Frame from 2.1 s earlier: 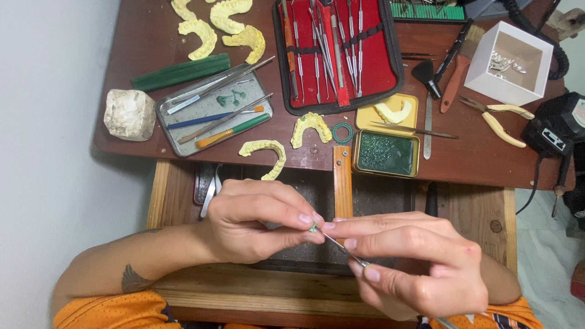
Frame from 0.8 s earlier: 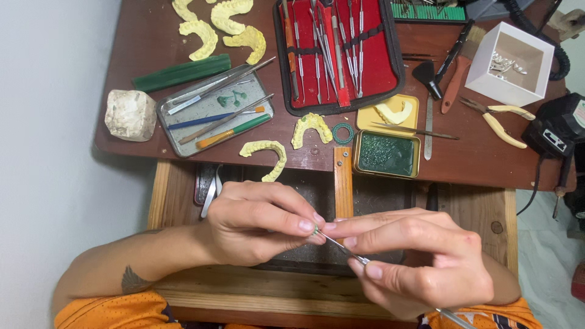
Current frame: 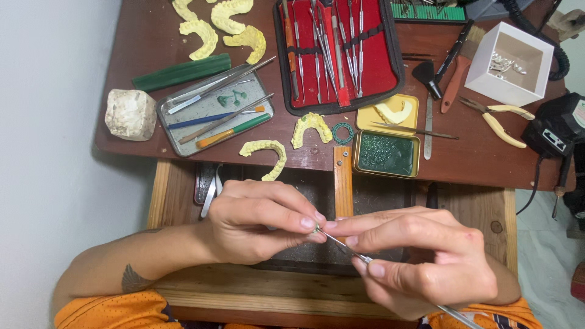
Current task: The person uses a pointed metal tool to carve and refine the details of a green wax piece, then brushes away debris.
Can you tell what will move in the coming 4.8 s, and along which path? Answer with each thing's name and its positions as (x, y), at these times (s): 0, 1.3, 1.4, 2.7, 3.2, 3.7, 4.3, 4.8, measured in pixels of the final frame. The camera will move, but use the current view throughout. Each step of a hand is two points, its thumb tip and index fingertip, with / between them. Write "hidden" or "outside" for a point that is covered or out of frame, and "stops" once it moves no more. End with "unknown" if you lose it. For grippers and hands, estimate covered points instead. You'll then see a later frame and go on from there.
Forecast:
pointed metal carving tool: (402, 282) (403, 282) (402, 282) (407, 282) (402, 282) (422, 277) stops
right hand: (357, 258)/(371, 265) (362, 258)/(376, 270) (360, 258)/(375, 270) (363, 257)/(374, 272) (357, 264)/(361, 252) (363, 259)/(387, 269) (358, 263)/(378, 269) (362, 261)/(376, 267)

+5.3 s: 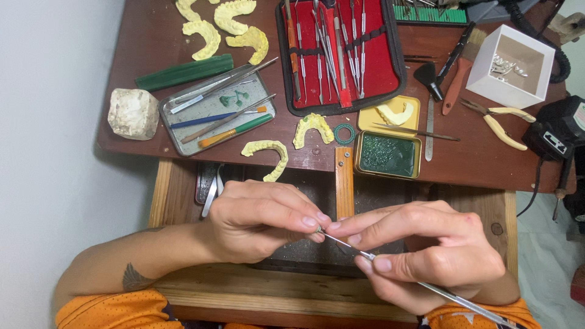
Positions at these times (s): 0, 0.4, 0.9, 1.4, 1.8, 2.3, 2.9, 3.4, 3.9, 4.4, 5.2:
pointed metal carving tool: (419, 281) (413, 284) (405, 284) (399, 283) (402, 283) (404, 283) (404, 285) (409, 281) (414, 280) (410, 281) (416, 281)
right hand: (359, 261)/(376, 270) (353, 259)/(373, 271) (353, 259)/(368, 269) (355, 263)/(368, 264) (359, 261)/(366, 261) (361, 260)/(375, 270) (356, 263)/(373, 271) (366, 262)/(377, 273) (364, 260)/(380, 270) (361, 256)/(374, 270) (357, 257)/(375, 266)

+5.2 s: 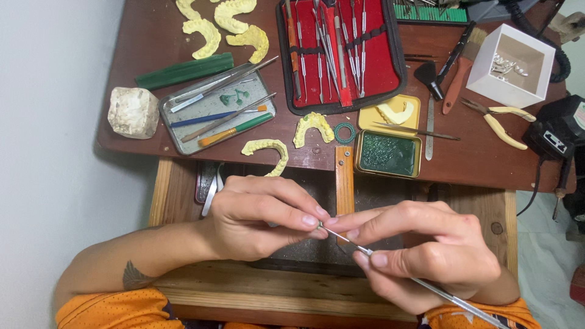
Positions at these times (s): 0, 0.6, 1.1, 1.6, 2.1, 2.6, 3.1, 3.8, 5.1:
small green wax piece: (320, 225) (324, 224) (323, 226) (320, 227) (319, 227) (316, 227) (314, 252) (318, 197) hidden
pointed metal carving tool: (417, 279) (424, 276) (420, 277) (418, 278) (415, 279) (410, 282) (432, 281) (496, 122) (439, 265)
black fluffy dusting brush: (430, 80) (430, 80) (430, 80) (430, 80) (430, 80) (430, 80) (430, 80) (433, 79) (357, 211)
left hand: (320, 238)/(314, 225) (320, 235)/(318, 222) (318, 237)/(317, 224) (317, 237)/(315, 224) (316, 236)/(314, 223) (318, 245)/(309, 226) (313, 262)/(309, 249) (323, 205)/(318, 191) (323, 199)/(317, 189)
right hand: (357, 255)/(375, 264) (368, 259)/(388, 266) (361, 257)/(375, 265) (360, 257)/(375, 263) (357, 256)/(371, 264) (356, 256)/(370, 267) (381, 273)/(389, 266) (456, 67)/(471, 110) (377, 241)/(419, 257)

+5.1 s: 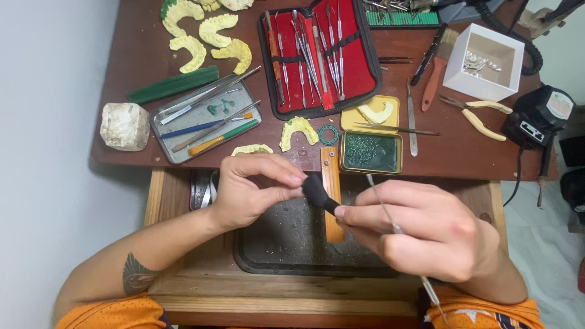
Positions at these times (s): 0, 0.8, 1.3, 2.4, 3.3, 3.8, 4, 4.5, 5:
small green wax piece: hidden hidden (308, 197) (309, 200) (297, 204) (300, 204) (298, 215) (291, 214) (290, 218)
pointed metal carving tool: (406, 245) (418, 239) (469, 233) (409, 253) (402, 215) (357, 239) (377, 240) (394, 239) (390, 250)
black fluffy dusting brush: (323, 197) (326, 197) (356, 189) (329, 228) (394, 92) stops
left hand: (304, 194)/(297, 185) (303, 201)/(296, 191) (304, 207)/(300, 196) (306, 210)/(300, 200) (293, 212)/(287, 206) (298, 215)/(290, 191) (298, 224)/(289, 215) (287, 222)/(285, 211) (281, 224)/(281, 213)
right hand: (349, 227)/(388, 239) (342, 227)/(411, 247) (376, 224)/(448, 249) (349, 245)/(403, 244) (351, 206)/(348, 190) (309, 215)/(337, 225) (320, 257)/(349, 230) (333, 236)/(348, 227) (326, 240)/(349, 236)

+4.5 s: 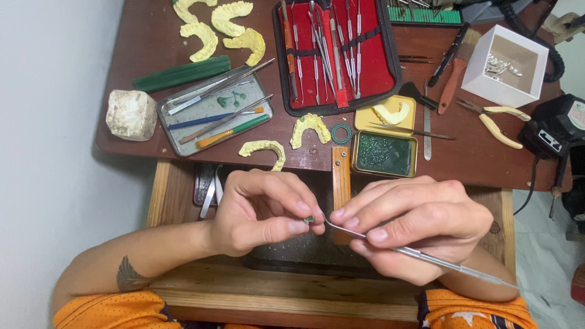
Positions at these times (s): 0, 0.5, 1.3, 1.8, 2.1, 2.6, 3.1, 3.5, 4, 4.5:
small green wax piece: (308, 220) (308, 226) (310, 230) (313, 230) stops
pointed metal carving tool: (420, 255) (416, 268) (401, 279) (406, 278) (405, 277) (412, 279) (412, 280) stops
left hand: (303, 228)/(303, 217) (298, 231)/(300, 220) (303, 237)/(307, 223) (307, 241)/(308, 225) (308, 242)/(310, 226) (309, 247)/(311, 231) (310, 247)/(310, 232) (309, 247)/(309, 231) (308, 245)/(308, 227) (308, 245)/(307, 227)
right hand: (353, 246)/(371, 240) (346, 250)/(374, 250) (338, 249)/(358, 260) (345, 250)/(368, 262) (340, 253)/(360, 258) (348, 249)/(367, 261) (342, 258)/(364, 262) (346, 257)/(365, 264) stops

